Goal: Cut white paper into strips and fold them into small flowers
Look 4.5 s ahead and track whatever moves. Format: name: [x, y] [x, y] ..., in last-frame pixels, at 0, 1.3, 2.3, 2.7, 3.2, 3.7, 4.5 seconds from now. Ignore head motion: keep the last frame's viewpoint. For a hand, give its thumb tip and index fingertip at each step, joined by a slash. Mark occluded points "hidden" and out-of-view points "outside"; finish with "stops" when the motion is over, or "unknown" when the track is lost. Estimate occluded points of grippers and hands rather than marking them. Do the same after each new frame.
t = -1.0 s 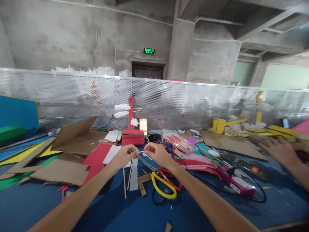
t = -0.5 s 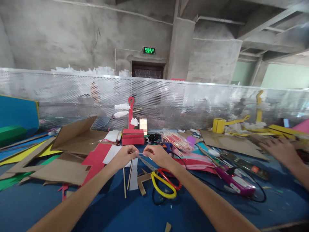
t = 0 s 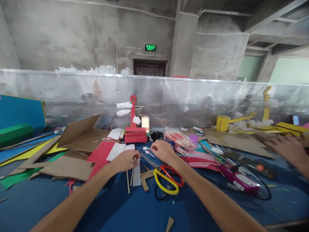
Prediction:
narrow white paper strip: [137, 172] [139, 155] [141, 154] [140, 154] [141, 156] stops
left hand: [137, 161]/[139, 159] [142, 149]/[141, 144] [145, 152]/[143, 147] [145, 150]/[143, 148] [146, 152]/[143, 151] [145, 154]/[145, 154] [144, 157]/[141, 161]
right hand: [152, 149]/[152, 150] [143, 152]/[142, 152] [145, 149]/[145, 142] [145, 149]/[144, 142] [145, 150]/[143, 143] [147, 153]/[141, 145] [145, 156]/[142, 158]

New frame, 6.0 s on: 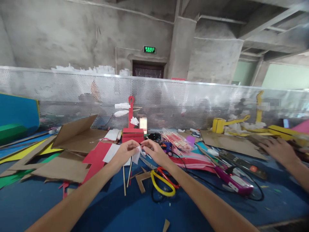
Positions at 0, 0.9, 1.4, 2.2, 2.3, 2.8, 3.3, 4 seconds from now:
left hand: [141, 149]/[140, 148] [137, 149]/[140, 148] [138, 149]/[142, 149] [139, 155]/[141, 151] [138, 153]/[141, 151] [140, 154]/[140, 155] stops
right hand: [144, 148]/[141, 145] [141, 155]/[143, 159] [143, 153]/[145, 158] [141, 155]/[141, 156] stops

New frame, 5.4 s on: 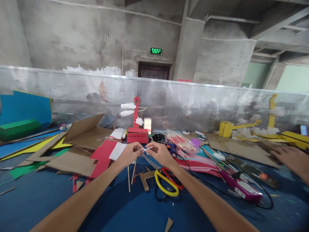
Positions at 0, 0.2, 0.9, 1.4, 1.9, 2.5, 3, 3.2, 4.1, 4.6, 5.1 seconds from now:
right hand: [147, 150]/[146, 150] [147, 150]/[147, 151] [148, 149]/[148, 153] [147, 150]/[146, 150] [147, 151]/[147, 152] [148, 150]/[147, 149] [150, 145]/[153, 154] [151, 144]/[152, 155] [149, 150]/[150, 158] [150, 148]/[150, 152] [149, 151]/[149, 155]

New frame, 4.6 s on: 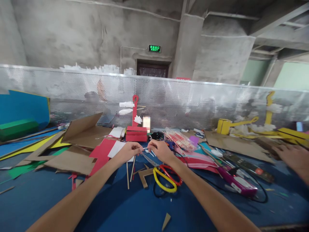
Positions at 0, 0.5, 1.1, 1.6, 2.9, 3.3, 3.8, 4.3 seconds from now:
narrow white paper strip: [145, 149] [143, 150] [151, 150] stops
white paper sheet: [117, 150] [117, 150] [126, 151] hidden [141, 146] [139, 143] [133, 139] [125, 132]
scissors with yellow and red handles: [161, 171] [161, 171] [161, 171] [161, 171] [161, 171] [161, 171] [161, 171] [161, 157]
left hand: [143, 150]/[143, 152] [143, 151]/[142, 154] [124, 149]/[123, 142] unknown
right hand: [149, 146]/[148, 150] [147, 149]/[148, 154] [153, 152]/[155, 154] [151, 147]/[149, 146] [147, 150]/[145, 134] [152, 144]/[149, 133] [161, 180]/[159, 168] [165, 162]/[159, 156]

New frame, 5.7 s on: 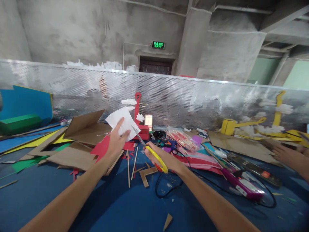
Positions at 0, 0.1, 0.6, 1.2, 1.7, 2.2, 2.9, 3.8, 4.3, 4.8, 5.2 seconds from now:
white paper sheet: [123, 124] [123, 124] [122, 124] [122, 123] [124, 123] [123, 123] [129, 127] [128, 127] [132, 128] [134, 128] [135, 129]
left hand: [130, 130]/[124, 118] [130, 130]/[124, 118] [129, 130]/[123, 118] [130, 130]/[124, 119] [132, 130]/[126, 118] [131, 130]/[125, 119] [136, 134]/[132, 122] [135, 133]/[131, 121] [139, 135]/[135, 123] [140, 136]/[137, 123] [142, 137]/[139, 124]

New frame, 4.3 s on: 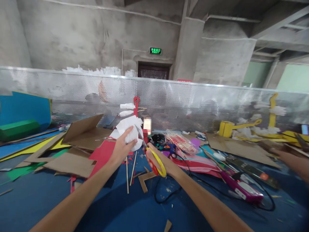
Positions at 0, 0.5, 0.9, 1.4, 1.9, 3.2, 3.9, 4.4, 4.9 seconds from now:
white paper sheet: [130, 132] [132, 133] [133, 133] [134, 133] [134, 134] [138, 138] [119, 139] [113, 144] [104, 151]
scissors with yellow and red handles: [149, 153] [150, 152] [150, 152] [150, 153] [150, 152] [152, 149] [161, 151] [173, 167] [174, 171]
left hand: [137, 139]/[133, 127] [138, 140]/[135, 127] [140, 141]/[137, 128] [140, 141]/[137, 128] [141, 141]/[137, 128] [145, 146]/[143, 133] [120, 143]/[122, 137] [118, 146]/[122, 141] [147, 168]/[156, 167]

